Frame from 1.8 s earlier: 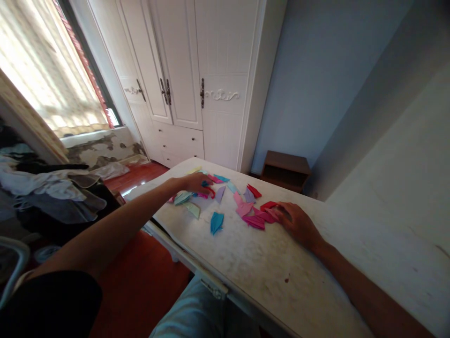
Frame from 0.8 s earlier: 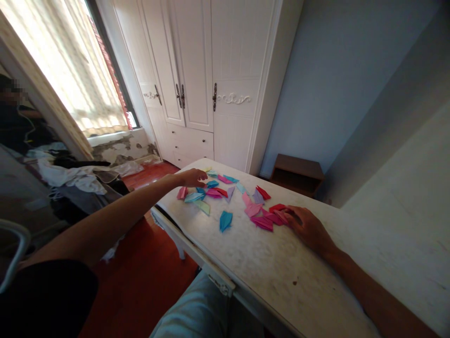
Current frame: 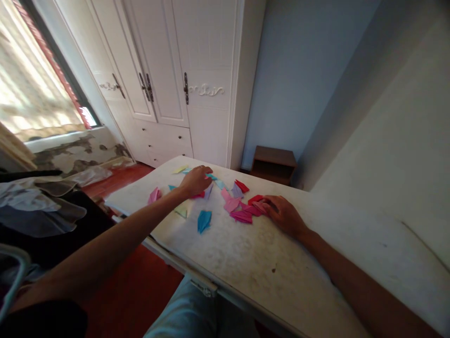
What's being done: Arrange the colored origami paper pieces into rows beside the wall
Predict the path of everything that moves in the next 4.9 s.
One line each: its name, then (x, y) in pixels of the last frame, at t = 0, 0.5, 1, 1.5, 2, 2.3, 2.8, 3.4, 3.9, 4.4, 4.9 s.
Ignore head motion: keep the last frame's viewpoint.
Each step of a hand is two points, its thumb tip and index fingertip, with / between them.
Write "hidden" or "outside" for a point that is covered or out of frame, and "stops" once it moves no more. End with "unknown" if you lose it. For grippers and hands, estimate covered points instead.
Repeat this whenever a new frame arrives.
pink origami piece: (262, 207) (265, 212) (257, 220) (248, 220) (246, 222) (245, 223) (244, 226) (272, 220) (316, 232) (337, 231) (373, 202)
lavender origami piece: (237, 192) (237, 192) (237, 192) (237, 192) (237, 192) (231, 178) stops
left hand: (209, 178)/(212, 173) (277, 254)/(280, 258) (273, 256)/(278, 252) (260, 235)/(264, 236) (258, 232)/(263, 232) (258, 231)/(263, 232) (276, 269)/(266, 271) (274, 263)/(261, 273) (275, 258)/(259, 269) stops
right hand: (263, 204)/(260, 201) (272, 198)/(268, 196) (260, 211)/(256, 202) (249, 209)/(245, 198) (224, 197)/(221, 190) (229, 188)/(228, 184) (232, 210)/(233, 201) (269, 220)/(270, 211) (316, 237)/(312, 221) (339, 239)/(335, 239) (368, 210)/(371, 215)

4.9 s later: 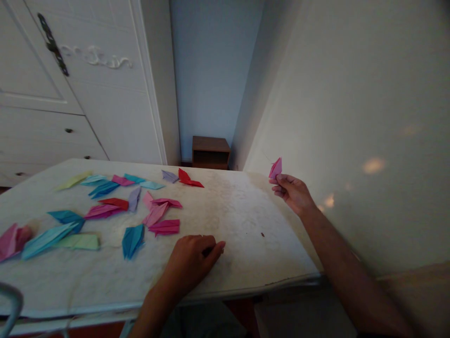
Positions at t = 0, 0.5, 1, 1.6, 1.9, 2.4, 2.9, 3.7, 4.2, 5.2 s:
pink origami piece: (276, 170) (287, 175) (283, 179) (281, 176) (285, 179) stops
blue origami piece: (133, 240) (133, 240) (133, 240) (133, 240) (133, 240) (133, 240) (133, 240) (129, 241) (126, 249) (142, 249)
left hand: (222, 244)/(211, 261) (222, 244)/(212, 261) (222, 245)/(215, 258) (221, 246)/(215, 258) (221, 245)/(216, 256) (218, 243)/(211, 260) (138, 255)/(129, 281) (109, 259)/(115, 258) (103, 264)/(127, 249) (141, 252)/(136, 238)
right hand: (274, 176)/(276, 179) (287, 177)/(289, 182) (284, 181)/(283, 187) (274, 181)/(277, 178) (260, 179)/(258, 176) (242, 186)/(239, 190) (240, 192)/(239, 194) (239, 196)/(238, 196) stops

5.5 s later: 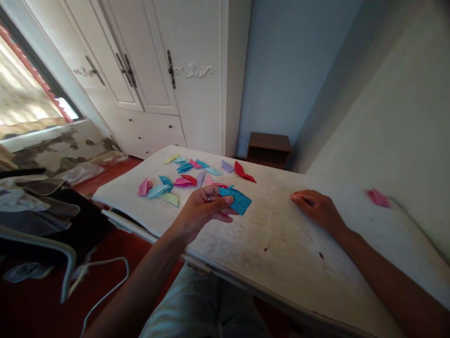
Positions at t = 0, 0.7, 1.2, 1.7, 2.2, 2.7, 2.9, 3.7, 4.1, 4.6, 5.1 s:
blue origami piece: (236, 200) (347, 186) (353, 190) (354, 187) (359, 190) stops
magenta origami piece: (220, 206) (220, 206) (220, 206) (220, 206) (220, 206) (220, 206) (220, 206) (217, 208) (223, 207) (283, 192) (343, 183)
left hand: (235, 200)/(232, 198) (352, 184)/(346, 183) (358, 188)/(347, 186) (361, 198)/(354, 181) (362, 197)/(352, 179) (333, 181)/(328, 177) (312, 193)/(312, 194) (199, 216)/(202, 217) (193, 217)/(197, 218) (263, 208)/(264, 211) (283, 201)/(285, 205)
right hand: (294, 198)/(291, 200) (291, 198)/(294, 204) (292, 197)/(297, 202) (292, 196)/(297, 203) (293, 196)/(295, 203) (293, 194)/(293, 203) (296, 196)/(294, 204) (217, 217)/(221, 208) (222, 214)/(228, 206) (282, 196)/(289, 195) (342, 182)/(351, 188)

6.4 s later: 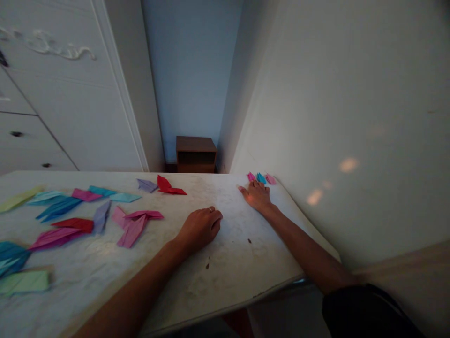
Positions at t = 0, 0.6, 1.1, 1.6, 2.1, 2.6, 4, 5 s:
light pink origami piece: (132, 232) (132, 232) (132, 232) (132, 232) (120, 244) (140, 240) (246, 178) (246, 178)
left hand: (218, 221)/(219, 224) (218, 221)/(220, 223) (180, 219)/(185, 216) (137, 245)/(125, 238) (115, 259)/(110, 242) (140, 252)/(136, 248) (247, 182)/(242, 172) (244, 182)/(244, 181)
right hand: (240, 186)/(249, 184) (236, 193)/(240, 186) (211, 211)/(208, 213) (175, 245)/(170, 249) (182, 243)/(177, 245) (182, 244)/(177, 246) (251, 194)/(253, 202) (246, 197)/(248, 204)

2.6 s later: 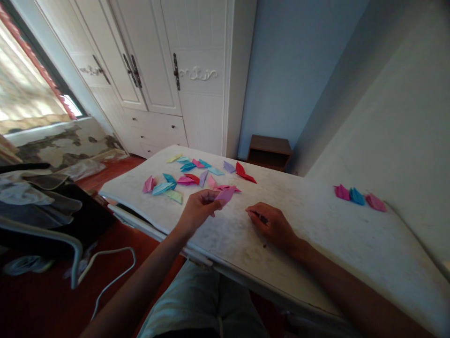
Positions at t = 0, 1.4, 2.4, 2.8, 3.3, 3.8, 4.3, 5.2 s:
light pink origami piece: (225, 196) (330, 186) stops
left hand: (226, 202)/(222, 200) (330, 191)/(325, 177) (325, 190)/(325, 189) (325, 189)/(323, 183) (301, 199)/(300, 194) (226, 206)/(226, 208) (214, 203)/(216, 205) (205, 197)/(209, 199)
right hand: (250, 213)/(245, 214) (333, 204)/(333, 215) (324, 204)/(324, 214) (321, 206)/(323, 214) (319, 208)/(317, 214) (309, 205)/(310, 210) (222, 183)/(223, 182) (181, 183)/(186, 186)

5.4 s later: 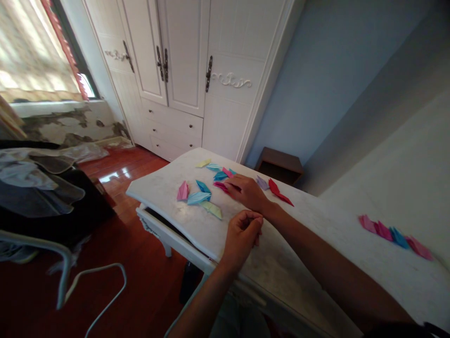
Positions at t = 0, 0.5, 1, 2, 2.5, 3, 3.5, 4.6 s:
magenta origami piece: (222, 187) (254, 197) (268, 210) (324, 213) (412, 247) (392, 236) (352, 213) (366, 217)
left hand: (263, 218)/(261, 221) (260, 213)/(254, 212) (272, 220)/(265, 226) (276, 220)/(270, 223) (374, 263)/(367, 267) (355, 249)/(351, 255) (352, 248)/(351, 254) (351, 250)/(350, 255)
right hand: (226, 185)/(223, 189) (261, 194)/(261, 202) (277, 193)/(269, 199) (332, 227)/(327, 228) (413, 258)/(420, 263) (394, 248)/(399, 253) (359, 220)/(357, 222) (333, 221)/(339, 212)

